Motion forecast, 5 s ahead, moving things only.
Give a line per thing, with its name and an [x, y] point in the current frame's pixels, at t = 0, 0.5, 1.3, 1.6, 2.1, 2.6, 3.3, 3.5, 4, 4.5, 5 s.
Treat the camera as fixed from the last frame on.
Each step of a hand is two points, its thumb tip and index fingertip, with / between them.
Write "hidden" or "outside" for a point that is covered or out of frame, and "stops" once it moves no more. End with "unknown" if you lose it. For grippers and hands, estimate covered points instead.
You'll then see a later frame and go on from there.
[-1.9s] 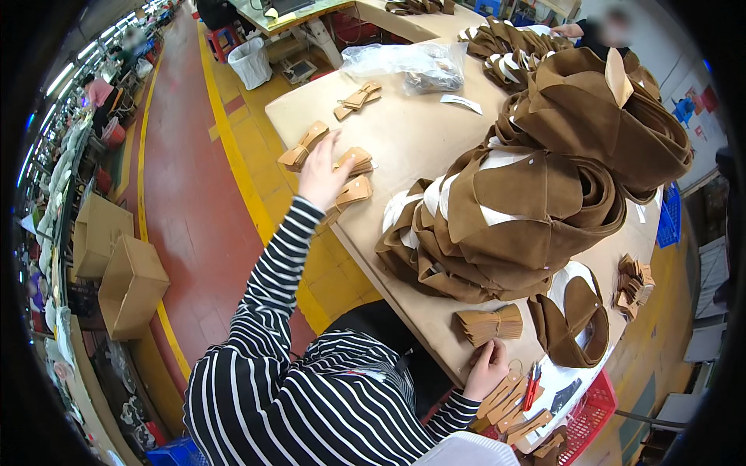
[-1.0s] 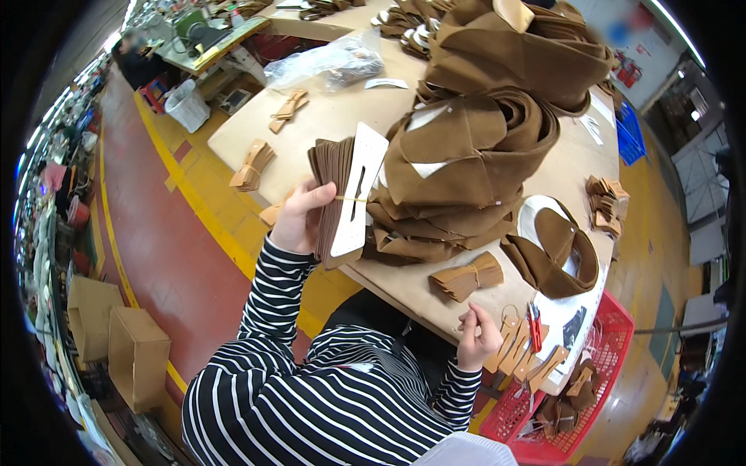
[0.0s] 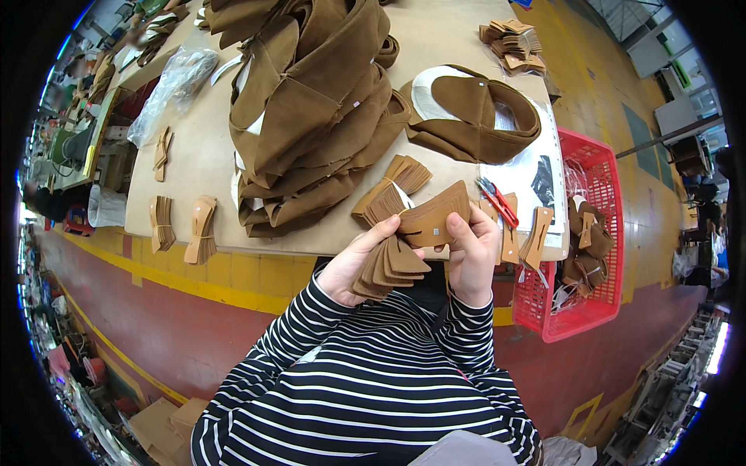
banded bundle of tan leather pieces with white card: [402, 231] [399, 228] [374, 223] [389, 235] [401, 243] [434, 234] [365, 229] [389, 246] [385, 243] [384, 252] [385, 258]
left hand: [387, 212]/[411, 225] [379, 216]/[410, 227] [361, 206]/[386, 202] [393, 223]/[395, 203] [417, 260]/[411, 234] [409, 258]/[390, 182] [345, 211]/[378, 187] [394, 249]/[407, 220] [390, 248]/[401, 218] [382, 252]/[388, 217] [385, 257]/[393, 221]
right hand: [455, 214]/[441, 205] [457, 212]/[436, 205] [409, 281]/[400, 242] [445, 274]/[433, 248] [433, 241]/[433, 222] [463, 239]/[477, 214] [448, 257]/[450, 239] [429, 247]/[439, 215] [414, 265]/[432, 258] [421, 272]/[438, 244] [410, 282]/[422, 277]

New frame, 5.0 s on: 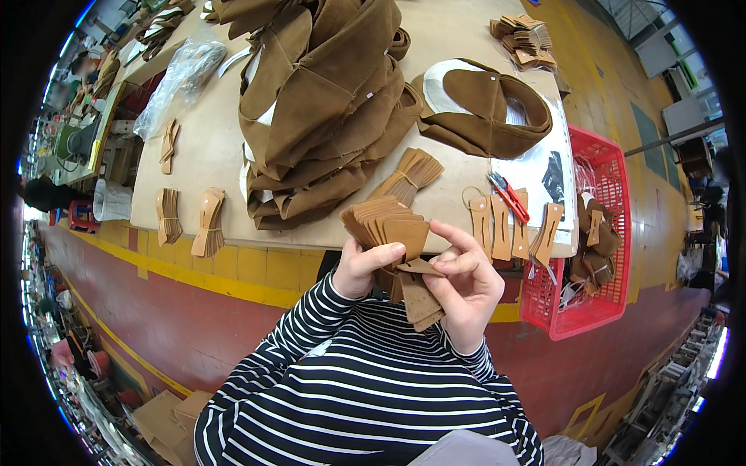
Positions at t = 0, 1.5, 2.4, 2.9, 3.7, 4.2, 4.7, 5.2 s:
banded bundle of tan leather pieces with white card: [397, 252] [407, 257] [399, 265] [409, 266] [424, 233] stops
left hand: [397, 250]/[405, 214] [411, 241]/[415, 194] [397, 239]/[415, 205] [412, 235]/[422, 207] [431, 215]/[432, 187] [426, 213]/[433, 190] [421, 215]/[433, 190] [427, 217]/[431, 193]
right hand: [422, 276]/[435, 271] [458, 266]/[441, 255] [427, 277]/[428, 267] [424, 266]/[423, 279] [433, 247]/[443, 243] [439, 230]/[442, 220] [436, 232]/[441, 223] [435, 236]/[435, 240]

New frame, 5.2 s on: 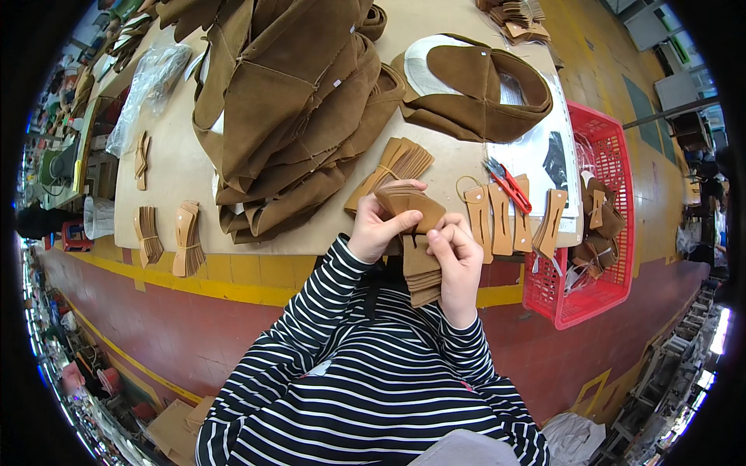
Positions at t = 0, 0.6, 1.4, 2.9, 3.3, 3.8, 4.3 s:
banded bundle of tan leather pieces with white card: [418, 238] [408, 238] [418, 239] [391, 305] [381, 318] [394, 322] [240, 254]
small set of slotted tan leather pieces: hidden hidden hidden hidden hidden [417, 317] [568, 223]
left hand: [418, 216]/[420, 187] [411, 209]/[419, 181] [406, 202]/[425, 188] [393, 305]/[409, 282] [381, 320]/[387, 309] [388, 323]/[394, 316] [271, 287]/[248, 225]
right hand: [428, 238]/[428, 241] [420, 245]/[424, 237] [432, 240]/[436, 233] [407, 313]/[402, 303] [396, 322]/[393, 315] [447, 314]/[436, 308] [598, 259]/[602, 244]

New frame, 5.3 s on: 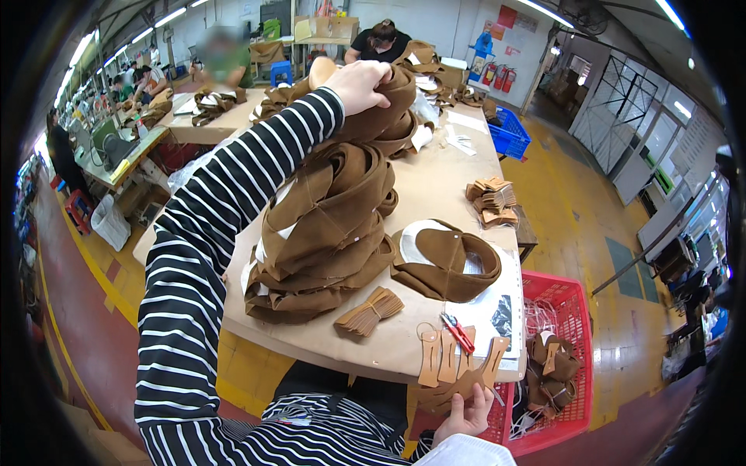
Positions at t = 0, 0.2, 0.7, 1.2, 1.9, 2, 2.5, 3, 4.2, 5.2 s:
small set of slotted tan leather pieces: [457, 390] [460, 394] [464, 386] [477, 385] [389, 399] [389, 398] [381, 362] [349, 371] hidden hidden
brown suede shoe upper with tan tongue: [361, 99] [362, 93] [334, 49] [259, 174] [295, 353] [304, 343] [346, 327] [335, 333] [310, 336] [462, 254]
left hand: [386, 105]/[378, 83] [381, 91]/[376, 73] outside [221, 53]/[244, 20] [295, 343]/[294, 310] [309, 329]/[305, 296] [349, 311]/[333, 277] [331, 346]/[319, 303] [290, 332]/[291, 299] [466, 266]/[482, 249]
right hand: [453, 396]/[472, 385] [460, 398]/[480, 386] [466, 391]/[478, 385] [478, 383]/[481, 377] [398, 402]/[394, 388] [395, 399]/[405, 374] [390, 362]/[390, 346] [357, 376]/[360, 364] [577, 431]/[581, 421] outside

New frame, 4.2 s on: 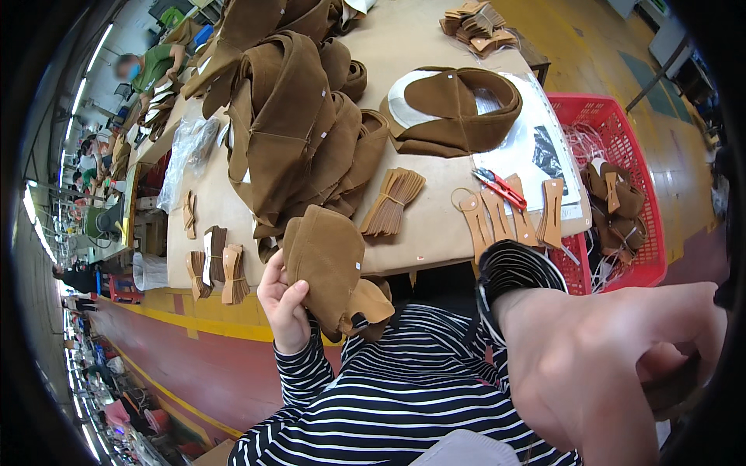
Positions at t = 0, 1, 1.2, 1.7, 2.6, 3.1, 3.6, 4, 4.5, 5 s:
small set of slotted tan leather pieces: hidden hidden hidden [393, 74] outside outside outside outside outside [379, 68]
brown suede shoe upper with tan tongue: [329, 270] [455, 93] [448, 96] [443, 97] [435, 98] stops
brown suede shoe upper: [277, 103] [277, 103] [277, 103] [277, 103] [282, 80] [272, 49] [255, 72] [211, 76] [137, 241] [329, 241]
stack of brown suede shoe uppers: [251, 29] [251, 29] [251, 29] [251, 29] [246, 19] outside [261, 4] [276, 2] [261, 16] [273, 7]
left hand: [302, 281]/[290, 241] [475, 108]/[486, 80] [447, 123]/[458, 89] [313, 79]/[285, 71] [294, 56]/[279, 53] [259, 21]/[269, 31] [248, 26]/[259, 33] [160, 44]/[180, 27] [88, 279]/[69, 227] [290, 275]/[270, 214]

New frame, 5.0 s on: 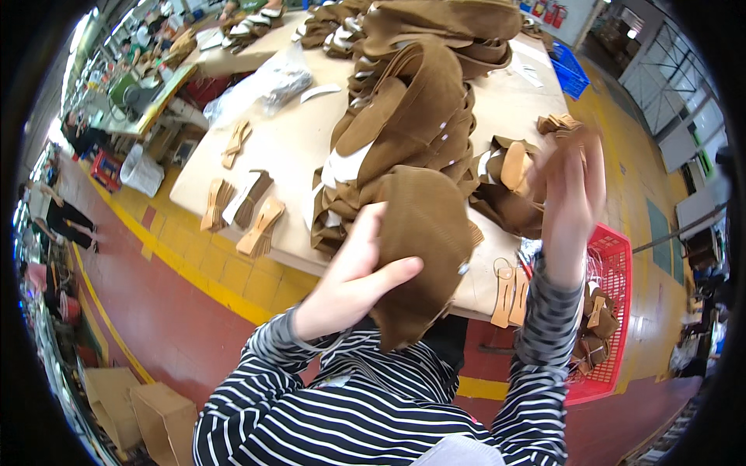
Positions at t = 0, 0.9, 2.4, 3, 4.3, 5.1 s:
small set of slotted tan leather pieces: [562, 163] [444, 264] [430, 265] [431, 260] [486, 290] [464, 302]
brown suede shoe upper: [420, 250] [429, 261] [450, 271] [452, 270] [450, 258] [456, 262]
white tie string: hidden hidden [554, 370] [606, 343] [483, 294] [479, 311]
left hand: [415, 265]/[406, 202] [446, 263]/[448, 240] [436, 244]/[449, 245] [430, 236]/[450, 238] [478, 297]/[482, 284] [453, 298]/[466, 294]
right hand: [570, 154]/[562, 127] [549, 309]/[554, 299] [549, 360]/[559, 364] [595, 349]/[600, 341] [483, 302]/[487, 302] [470, 302]/[472, 290]

